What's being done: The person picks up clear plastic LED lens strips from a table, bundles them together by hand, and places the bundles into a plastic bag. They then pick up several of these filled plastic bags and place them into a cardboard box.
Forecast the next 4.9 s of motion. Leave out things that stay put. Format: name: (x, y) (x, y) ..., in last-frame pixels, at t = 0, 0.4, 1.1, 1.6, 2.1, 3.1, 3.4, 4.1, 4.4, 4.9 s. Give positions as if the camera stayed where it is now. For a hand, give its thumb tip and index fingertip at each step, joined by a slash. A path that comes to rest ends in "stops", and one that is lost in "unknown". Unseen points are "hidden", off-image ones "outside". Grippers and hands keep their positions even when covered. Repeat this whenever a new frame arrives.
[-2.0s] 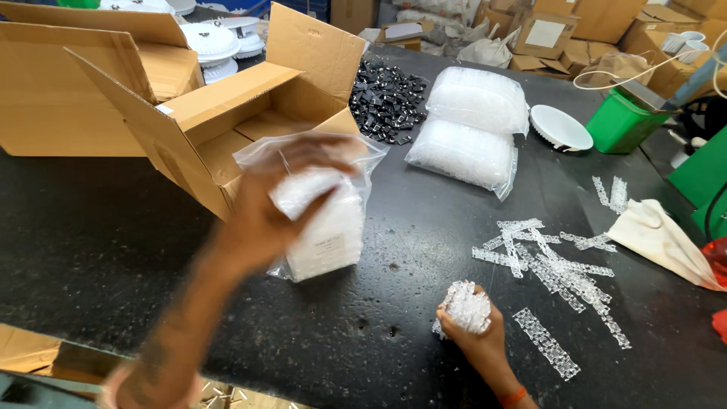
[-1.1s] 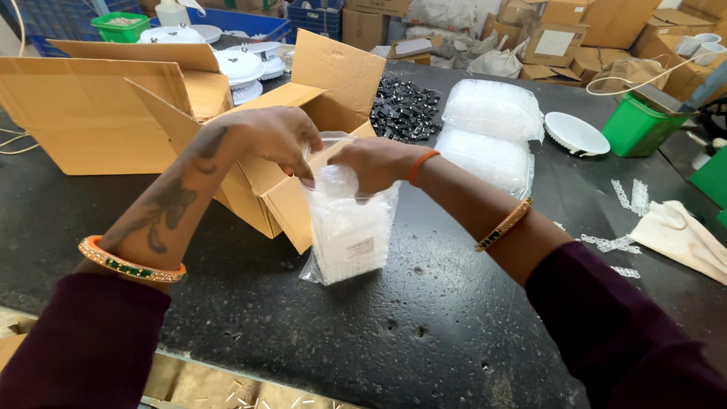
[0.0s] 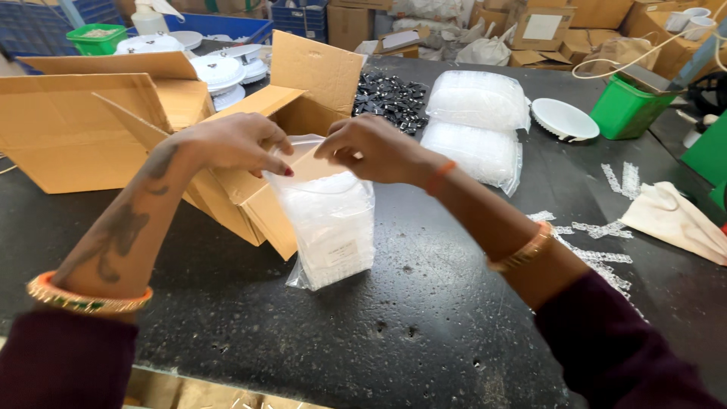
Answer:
open clear zip bag of lens strips: (329, 218) (357, 212) stops
bundle of clear plastic lens strips: (567, 334) (567, 334) (591, 322) (598, 336) (599, 322) (469, 298) (470, 299) (481, 304) stops
left hand: (287, 173)/(285, 149) (302, 177)/(323, 156) (511, 301)/(515, 297) (508, 301)/(512, 295) (514, 300)/(514, 291) (470, 273)/(473, 262) (458, 273)/(474, 263) (481, 278)/(485, 268) (487, 284)/(485, 270) (484, 284)/(483, 271)
right hand: (340, 162)/(329, 160) (623, 228)/(613, 220) (594, 336)/(608, 319) (603, 347)/(614, 326) (611, 330)/(616, 313) (549, 285)/(548, 271) (534, 288)/(534, 276) (552, 291)/(551, 278) (560, 272)/(560, 265) (577, 281)/(580, 270)

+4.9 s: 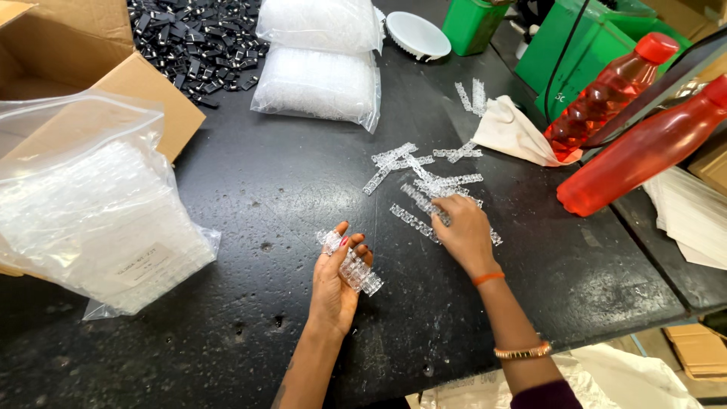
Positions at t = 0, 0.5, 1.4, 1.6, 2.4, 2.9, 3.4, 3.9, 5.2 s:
right hand: (434, 214)/(436, 202) (423, 235)/(422, 220) (451, 229)/(451, 219) (437, 243)/(441, 227) (441, 230)/(440, 217) (444, 220)/(441, 211) (435, 207)/(431, 198) (432, 230)/(434, 215) (444, 252)/(442, 235)

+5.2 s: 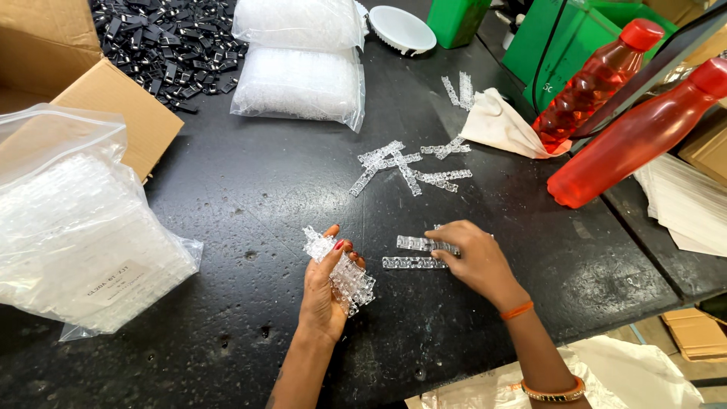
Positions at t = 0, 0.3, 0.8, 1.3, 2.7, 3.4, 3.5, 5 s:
right hand: (432, 252)/(429, 235) (433, 239)/(427, 227) (372, 261)/(369, 244) (457, 251)/(452, 237) (454, 220)/(456, 208) (412, 223)/(415, 209) (382, 238)/(384, 222) (447, 224)/(447, 209)

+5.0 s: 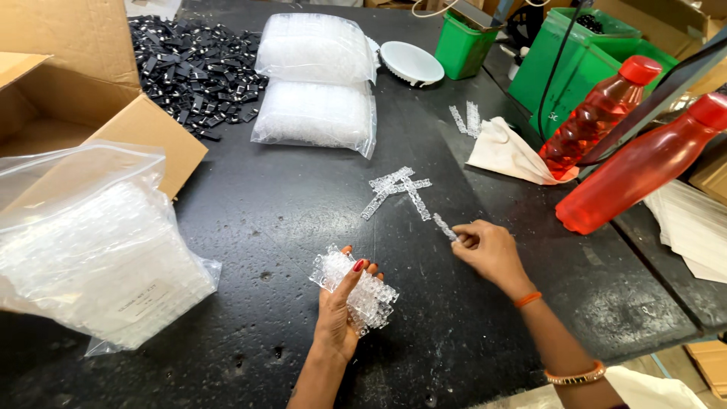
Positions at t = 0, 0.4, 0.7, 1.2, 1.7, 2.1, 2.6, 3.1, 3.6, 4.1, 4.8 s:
left hand: (363, 266)/(349, 251) (362, 268)/(347, 251) (363, 267)/(352, 255) (359, 268)/(345, 253) (356, 267)/(343, 252) (362, 267)/(338, 267) (359, 273)/(344, 257) (359, 271)/(339, 260) (356, 271)/(345, 253) (358, 271)/(350, 258) (358, 270)/(346, 261)
right hand: (453, 244)/(453, 229) (377, 239)/(380, 224) (402, 203)/(410, 174) (431, 241)/(428, 227) (429, 252)/(427, 237) (376, 258)/(372, 237) (399, 215)/(380, 208) (398, 221)/(396, 208) (401, 233)/(408, 222) (388, 231)/(392, 219) (374, 236)/(381, 223)

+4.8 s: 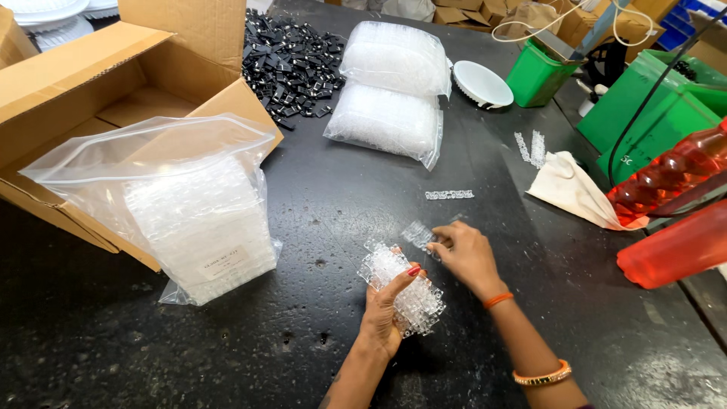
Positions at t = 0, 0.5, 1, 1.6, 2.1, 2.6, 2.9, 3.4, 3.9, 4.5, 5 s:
bundle of clear plastic lens strips: (402, 286) (399, 289) (400, 287) hidden hidden hidden (345, 259) (443, 264) (456, 272) (462, 275) (476, 285)
left hand: (414, 274)/(399, 263) (411, 275)/(403, 261) (413, 273)/(400, 254) (404, 291)/(401, 272) unknown
right hand: (428, 245)/(435, 233) (434, 259)/(438, 246) (432, 268)/(440, 244) (368, 272)/(368, 251) unknown

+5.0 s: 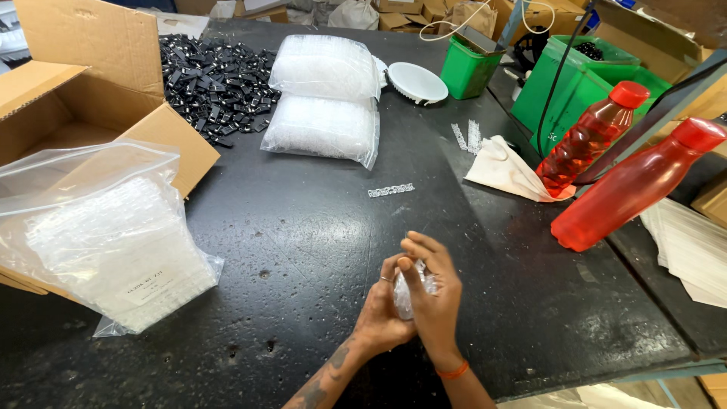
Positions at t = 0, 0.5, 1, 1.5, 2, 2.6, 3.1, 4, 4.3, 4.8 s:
bundle of clear plastic lens strips: (411, 289) (404, 284) (392, 277) (390, 277) (394, 290) (397, 293) (392, 289) (383, 290) (345, 280) (153, 228)
left hand: (425, 309)/(411, 253) (417, 303)/(407, 267) (414, 292)/(403, 264) (421, 296)/(402, 262) (428, 318)/(401, 252) (430, 319)/(412, 258) (416, 305)/(404, 278) (397, 316)/(386, 283) (361, 302)/(334, 251) (142, 269)/(141, 211)
right hand: (400, 265)/(406, 247) (383, 278)/(393, 252) (395, 314)/(424, 244) (395, 317)/(406, 277) (382, 329)/(407, 269) (380, 319)/(395, 281) (385, 317)/(384, 302) (365, 287)/(370, 259) (338, 287)/(344, 255) (165, 270)/(156, 207)

